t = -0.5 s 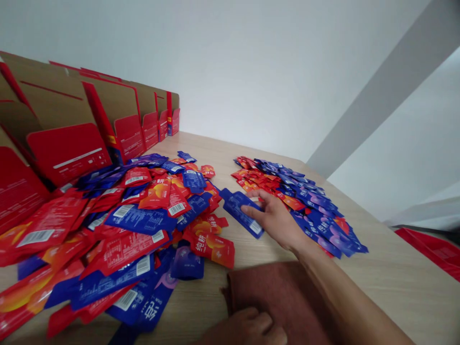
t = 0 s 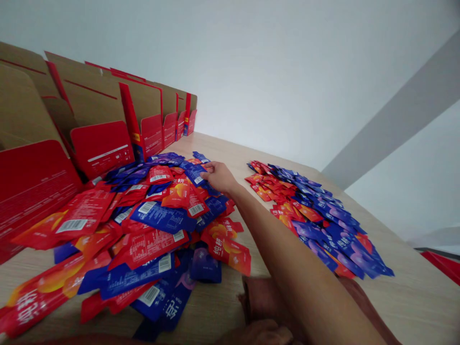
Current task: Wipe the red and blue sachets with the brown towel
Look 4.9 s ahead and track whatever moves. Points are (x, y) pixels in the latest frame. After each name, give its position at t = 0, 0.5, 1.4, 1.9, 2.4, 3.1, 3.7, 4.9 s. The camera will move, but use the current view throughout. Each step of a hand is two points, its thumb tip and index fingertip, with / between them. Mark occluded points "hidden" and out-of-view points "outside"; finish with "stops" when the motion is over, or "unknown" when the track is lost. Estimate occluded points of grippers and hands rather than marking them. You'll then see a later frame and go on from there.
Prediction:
red sachet: (282, 217) (282, 217) (295, 269) (286, 291) (322, 275) (291, 312) (323, 278) (314, 274)
right hand: (200, 173)/(201, 168) (253, 185)/(255, 183) (310, 291)/(282, 246) (294, 320)/(274, 279) (343, 304)/(310, 260) (287, 321)/(275, 295) (329, 288)/(313, 264) (312, 286)/(304, 259)

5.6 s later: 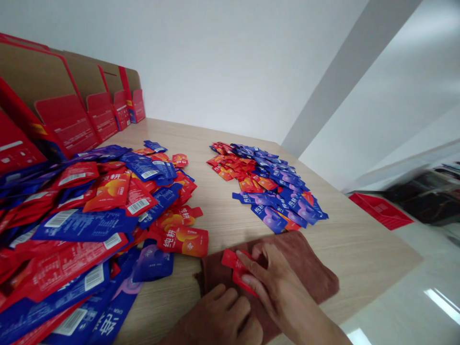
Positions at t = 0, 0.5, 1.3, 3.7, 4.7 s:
red sachet: (241, 271) (265, 240) (242, 220) (203, 199) (203, 199)
blue sachet: (251, 198) (251, 198) hidden (258, 234) (238, 268)
right hand: (245, 272)/(234, 256) (266, 235)/(260, 228) (235, 211)/(237, 207) (258, 236)/(250, 225) (241, 271)/(227, 249)

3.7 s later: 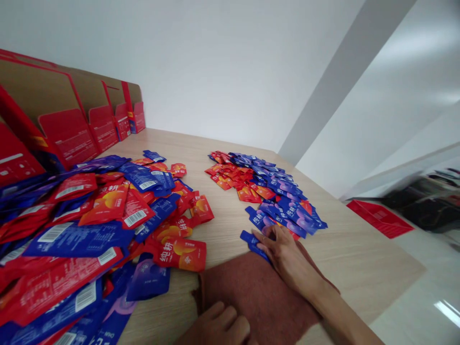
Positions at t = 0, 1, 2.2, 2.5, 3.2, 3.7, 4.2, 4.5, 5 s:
blue sachet: (257, 245) (238, 283) (241, 276) (263, 246) (242, 281) (255, 255) (241, 211) (207, 212) (211, 214)
left hand: (252, 324)/(244, 344) (255, 332)/outside (251, 330)/outside (250, 330)/outside (255, 333)/outside (251, 330)/outside (254, 328)/outside (252, 326)/outside (253, 330)/outside
right hand: (257, 248)/(249, 236) (240, 286)/(226, 263) (244, 292)/(227, 267) (259, 257)/(253, 239) (250, 293)/(234, 267) (258, 264)/(248, 244) (237, 208)/(234, 196) (206, 216)/(203, 216) (264, 227)/(261, 211)

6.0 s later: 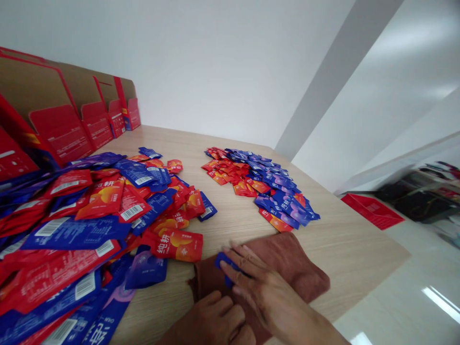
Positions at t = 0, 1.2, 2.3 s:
blue sachet: (229, 269) (229, 269) (263, 272)
right hand: (236, 286)/(217, 260) (239, 283)/(224, 254) (268, 259)/(252, 229)

